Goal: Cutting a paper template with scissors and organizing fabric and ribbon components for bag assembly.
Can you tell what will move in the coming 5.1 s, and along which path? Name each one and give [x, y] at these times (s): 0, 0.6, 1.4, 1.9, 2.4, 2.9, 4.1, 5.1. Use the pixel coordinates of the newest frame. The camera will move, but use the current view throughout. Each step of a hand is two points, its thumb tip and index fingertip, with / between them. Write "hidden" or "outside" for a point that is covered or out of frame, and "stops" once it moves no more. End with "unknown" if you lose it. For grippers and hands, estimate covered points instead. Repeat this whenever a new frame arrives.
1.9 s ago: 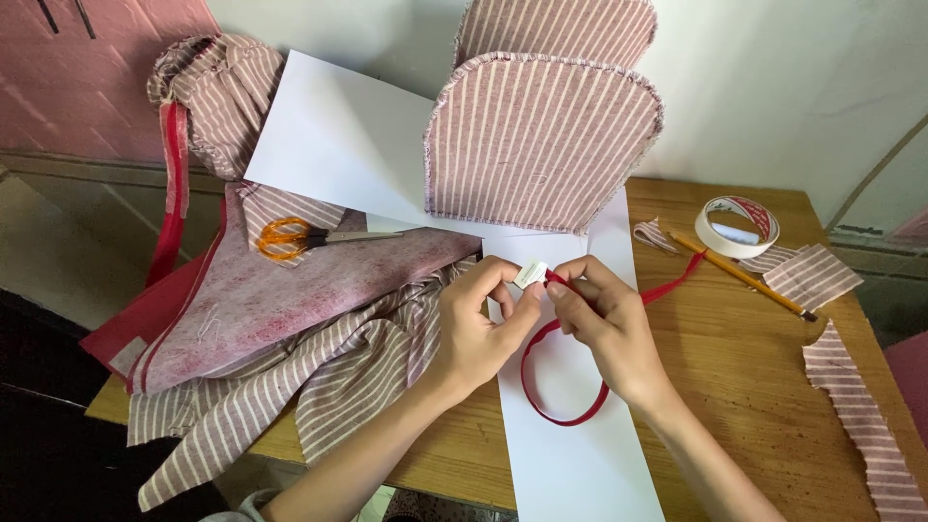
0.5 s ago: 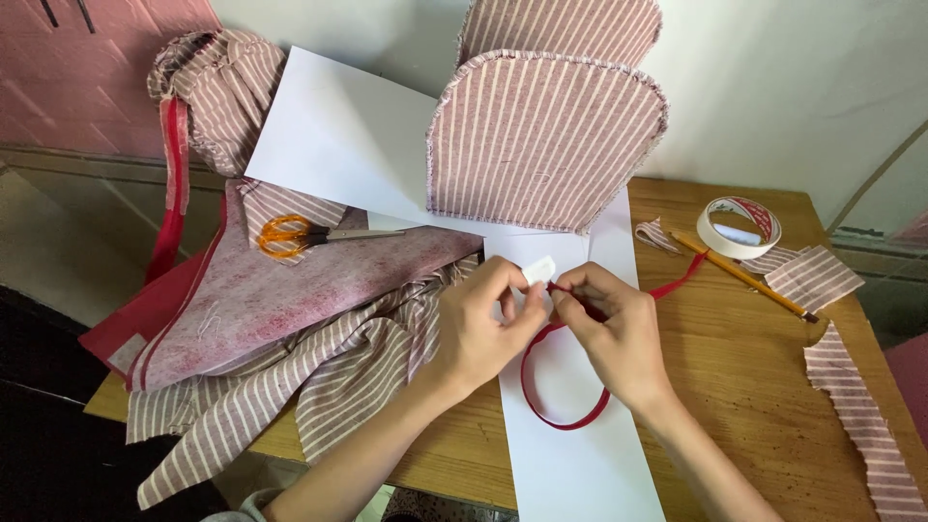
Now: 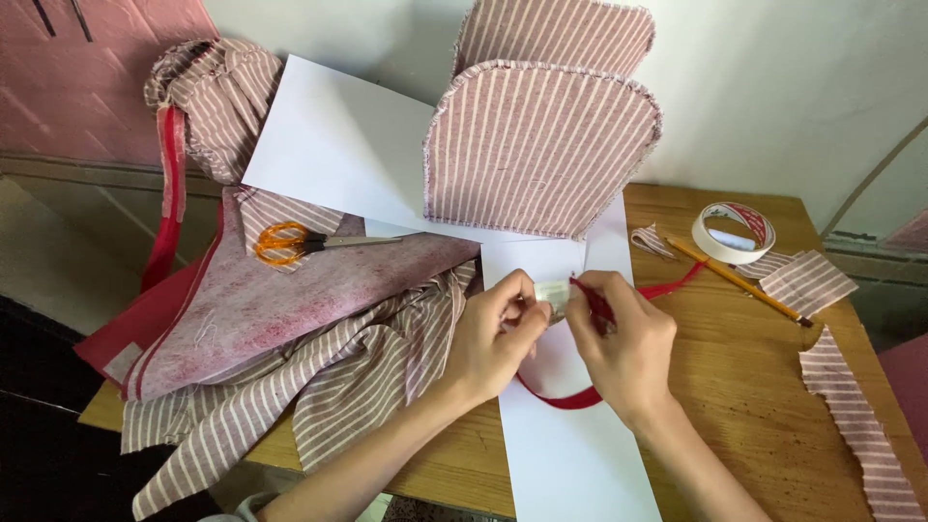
red zipper: [558, 402] [551, 405] [553, 409] [555, 415] [555, 419] [552, 424] [547, 422] [538, 420]
small white label: [551, 293] [219, 241] stops
left hand: [545, 311]/[540, 322] [532, 276]/[535, 258] [535, 290]/[547, 275] [533, 294]/[542, 283] [528, 293]/[537, 284] [536, 294]/[542, 293] [513, 295]/[508, 291] [526, 281]/[537, 276]
right hand: [578, 293]/[578, 292] [567, 278]/[549, 287] [556, 286]/[542, 302] [557, 289]/[544, 310] [548, 298]/[537, 308] [562, 293]/[552, 309] [536, 310]/[527, 305] [548, 291]/[536, 294]

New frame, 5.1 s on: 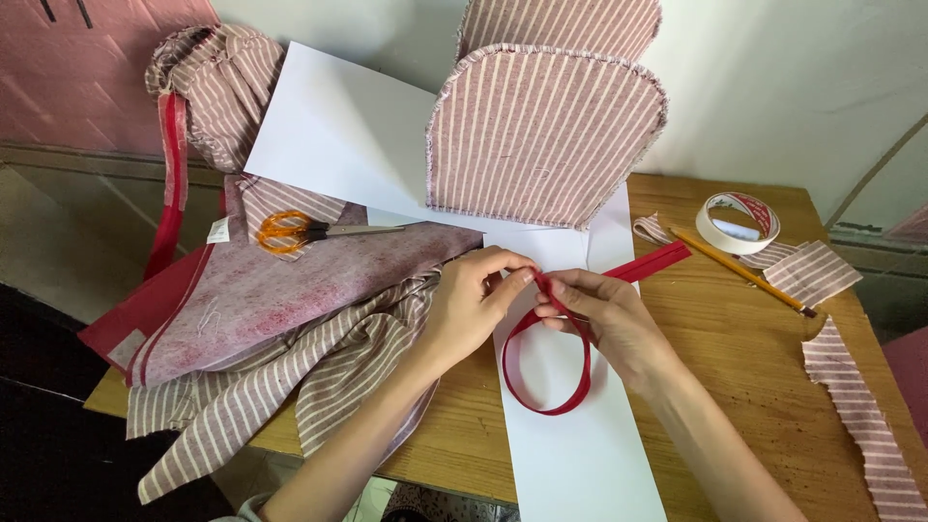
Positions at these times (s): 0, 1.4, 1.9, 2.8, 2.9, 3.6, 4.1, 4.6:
red zipper: [539, 410] [540, 409] [534, 409] [529, 411] [530, 410] [518, 418] [515, 420] [496, 416]
left hand: [529, 271]/[540, 267] [527, 269]/[530, 261] [529, 270]/[539, 256] [519, 269]/[525, 267] [518, 271]/[524, 269] [531, 280]/[539, 276] [530, 283]/[533, 276] [543, 291]/[547, 288]
right hand: [551, 282]/[538, 285] [549, 283]/[539, 279] [549, 284]/[541, 284] [539, 297]/[537, 287] [539, 296]/[536, 286] [536, 307]/[536, 286] [535, 308]/[531, 297] [553, 278]/[547, 300]

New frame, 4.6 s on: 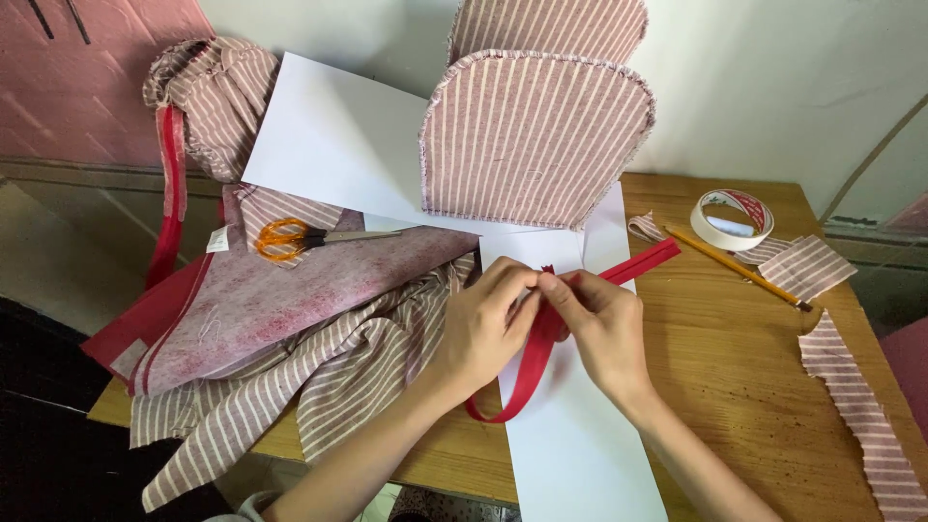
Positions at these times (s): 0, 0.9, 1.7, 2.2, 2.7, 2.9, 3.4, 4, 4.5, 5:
red zipper: [496, 416] [559, 339] [553, 342] [550, 365] [551, 384] [561, 386] [622, 303] [705, 455] [717, 464] [605, 370]
left hand: [539, 291]/[543, 288] [565, 311]/[569, 318] [557, 304]/[559, 304] [522, 275]/[517, 273] [475, 243]/[470, 245] [474, 237]/[470, 238] [489, 270]/[487, 237] [541, 366]/[541, 334] [534, 364]/[542, 339] [538, 348]/[548, 333]
right hand: [549, 277]/[544, 300] [643, 233]/[615, 245] [589, 244]/[570, 273] [535, 324]/[548, 338] [530, 363]/[545, 376] [547, 358]/[559, 370] [644, 295]/[635, 328] [566, 367]/[551, 344] [555, 360]/[544, 373] [542, 372]/[566, 349]

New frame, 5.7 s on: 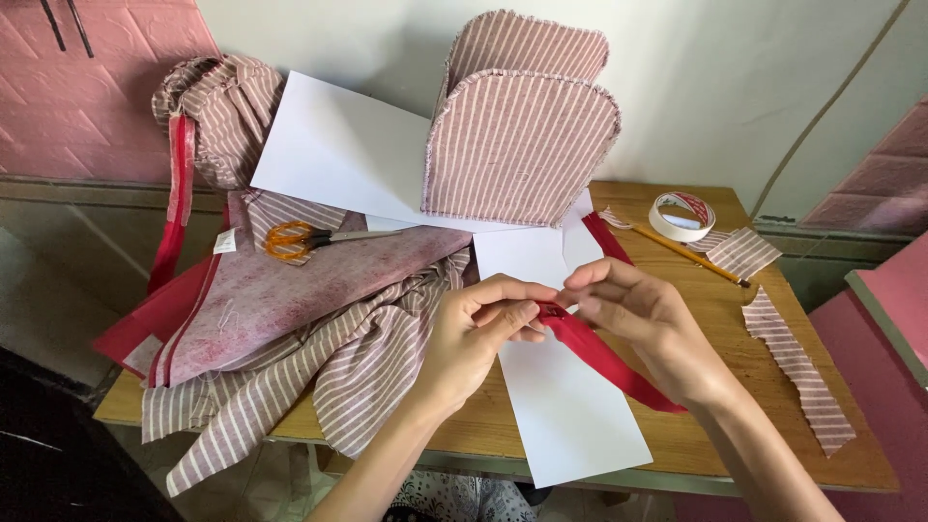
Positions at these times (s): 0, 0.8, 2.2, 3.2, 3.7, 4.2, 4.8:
red zipper: [641, 389] [629, 362] [652, 418] [644, 423] [643, 418] [596, 404] [603, 417]
left hand: [541, 303]/[556, 292] [544, 322]/[553, 313] [552, 317]/[549, 327] [544, 309]/[539, 320] [542, 305]/[536, 317] [491, 271]/[488, 280] [539, 326]/[533, 293]
right hand: [584, 296]/[567, 285] [568, 313]/[562, 329] [580, 304]/[552, 335] [560, 343]/[552, 345] [570, 347]/[550, 348] [568, 350]/[552, 359] [570, 344]/[553, 338]

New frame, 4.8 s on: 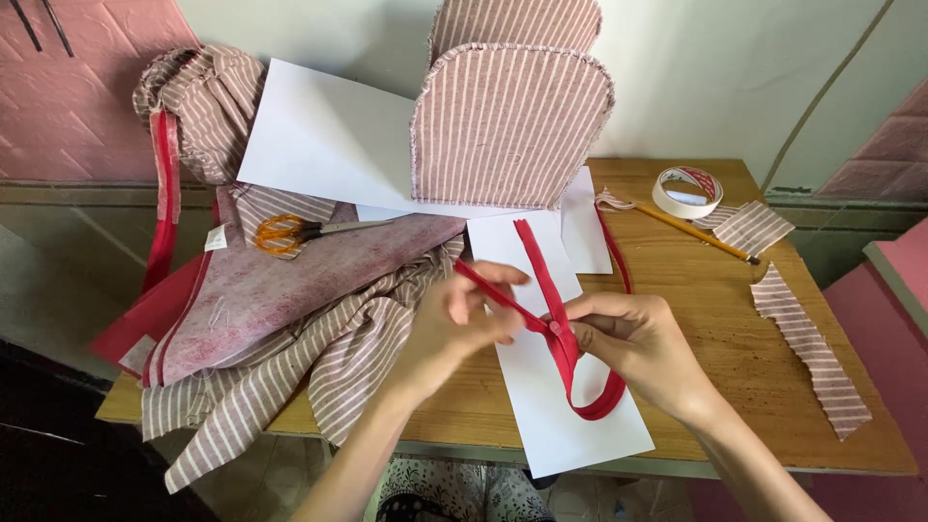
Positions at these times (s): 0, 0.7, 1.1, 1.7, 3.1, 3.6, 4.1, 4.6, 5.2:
red zipper: [597, 406] [614, 394] [601, 315] [619, 317] [632, 293] [602, 291] [548, 288] [574, 402] [640, 325]
left hand: [526, 315]/[523, 280] [553, 320]/[547, 300] [512, 359]/[554, 347] [550, 358]/[546, 343] [483, 343]/[492, 347] [435, 339]/[443, 351] [395, 320]/[402, 330] [468, 244]/[467, 258] [487, 215]/[479, 226]
right hand: [563, 331]/[546, 326] [558, 328]/[543, 359] [636, 307]/[605, 301] [666, 303]/[645, 325] [568, 326]/[534, 292] [512, 324]/[508, 332] [564, 285]/[569, 291] [626, 449]/[614, 456] [722, 407]/[713, 363]

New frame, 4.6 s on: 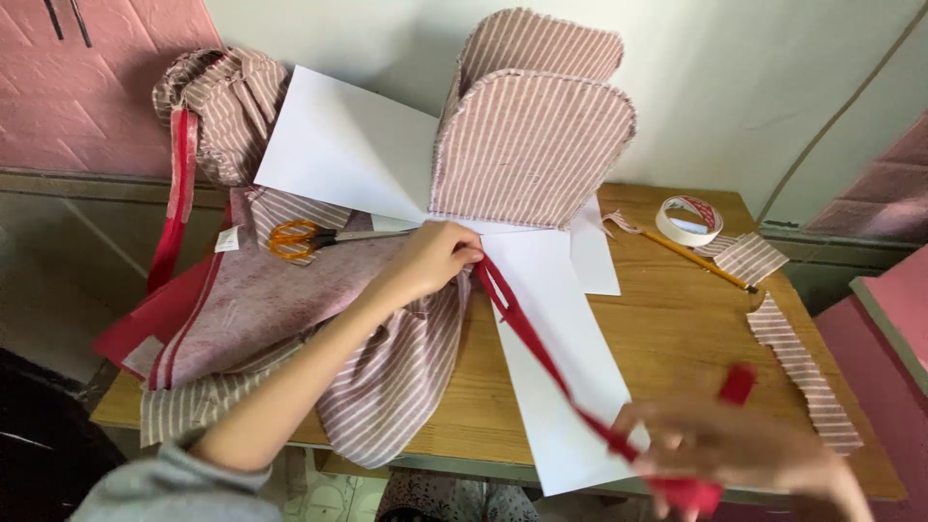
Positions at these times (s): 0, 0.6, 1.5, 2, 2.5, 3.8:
red zipper: [587, 416] [649, 343] [417, 243] stops
long white paper strip: [558, 355] [558, 355] [558, 355] [558, 355] [558, 355] [628, 360]
left hand: [485, 257]/[482, 270] [501, 229]/[494, 239] [457, 49]/[454, 87] [631, 404]/[650, 420] outside [501, 331]/[496, 327]
right hand: [641, 464]/[627, 470] [727, 425]/[719, 382] [371, 390]/[343, 327] unknown

